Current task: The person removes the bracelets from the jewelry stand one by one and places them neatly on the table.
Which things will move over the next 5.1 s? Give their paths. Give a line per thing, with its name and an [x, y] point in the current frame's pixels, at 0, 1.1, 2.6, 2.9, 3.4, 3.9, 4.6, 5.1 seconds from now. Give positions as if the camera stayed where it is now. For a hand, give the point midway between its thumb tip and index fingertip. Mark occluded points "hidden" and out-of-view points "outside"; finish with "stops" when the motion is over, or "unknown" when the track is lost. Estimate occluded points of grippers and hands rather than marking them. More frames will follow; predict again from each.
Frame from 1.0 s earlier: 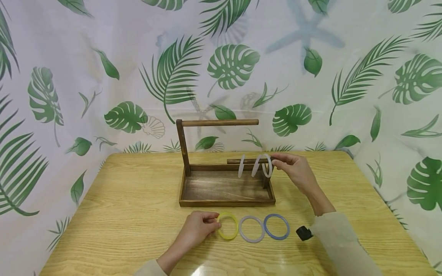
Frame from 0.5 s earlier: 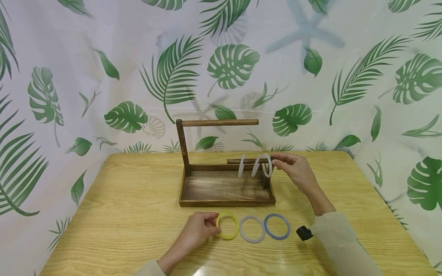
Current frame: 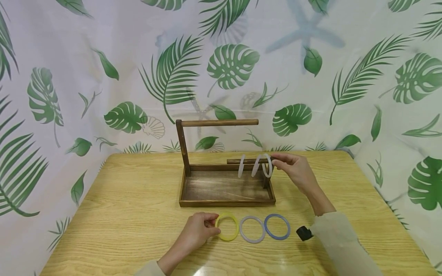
left hand: [227, 217] [227, 217] [234, 177] [236, 175] [239, 172] [244, 170] [247, 169] [248, 168]

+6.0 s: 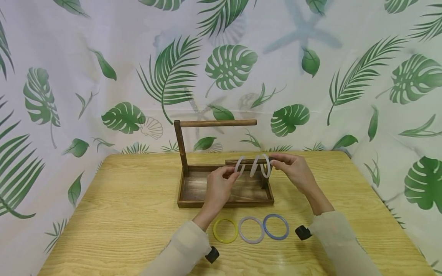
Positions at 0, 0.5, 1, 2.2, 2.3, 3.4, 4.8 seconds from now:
translucent pale pink bangle: [240, 167] [239, 167] [238, 167] [234, 168] [233, 168] [228, 169] [215, 170]
left hand: [244, 169] [242, 168] [242, 168] [237, 168] [236, 168] [230, 167] [216, 168]

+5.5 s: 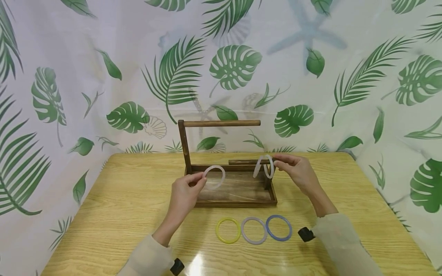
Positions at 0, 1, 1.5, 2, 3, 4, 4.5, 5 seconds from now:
translucent pale pink bangle: [214, 177] [201, 191] [196, 198] [193, 205] [201, 223] [202, 228] stops
left hand: [215, 174] [203, 186] [197, 193] [196, 199] [203, 214] stops

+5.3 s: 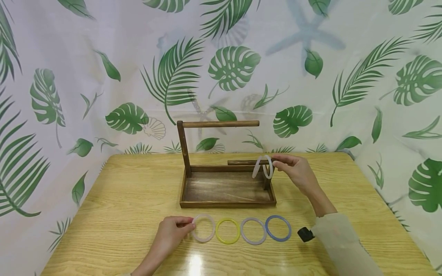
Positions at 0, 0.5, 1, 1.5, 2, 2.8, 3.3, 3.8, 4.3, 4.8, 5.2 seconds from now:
left hand: [205, 217] [203, 216] [206, 208] [216, 191] [232, 181] [247, 173] [252, 170] [258, 168] [260, 168] stops

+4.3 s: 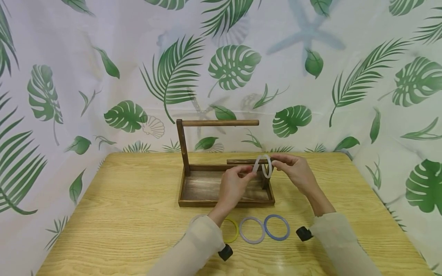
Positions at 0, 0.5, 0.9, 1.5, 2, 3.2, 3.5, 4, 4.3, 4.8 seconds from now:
translucent pinkish-white bangle: [256, 166] [257, 165] [257, 165] [255, 166] [252, 166] [244, 167] [242, 167] [238, 167] [235, 167] [232, 167]
left hand: [259, 167] [261, 166] [261, 166] [259, 166] [256, 167] [247, 168] [245, 168] [242, 168] [239, 168] [236, 168]

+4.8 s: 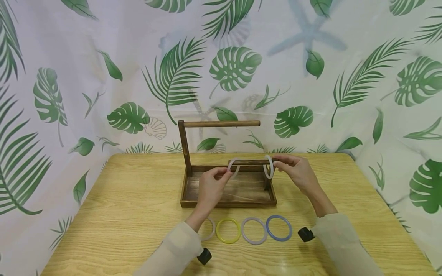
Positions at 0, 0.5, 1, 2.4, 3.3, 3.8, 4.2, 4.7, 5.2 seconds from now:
translucent pinkish-white bangle: [233, 168] [232, 168] [229, 169] [212, 173] [201, 176] [198, 179] [192, 184] [188, 188] [180, 197]
left hand: [238, 168] [235, 168] [232, 168] [215, 170] [203, 174] [201, 176] [194, 180] [191, 183] [184, 192]

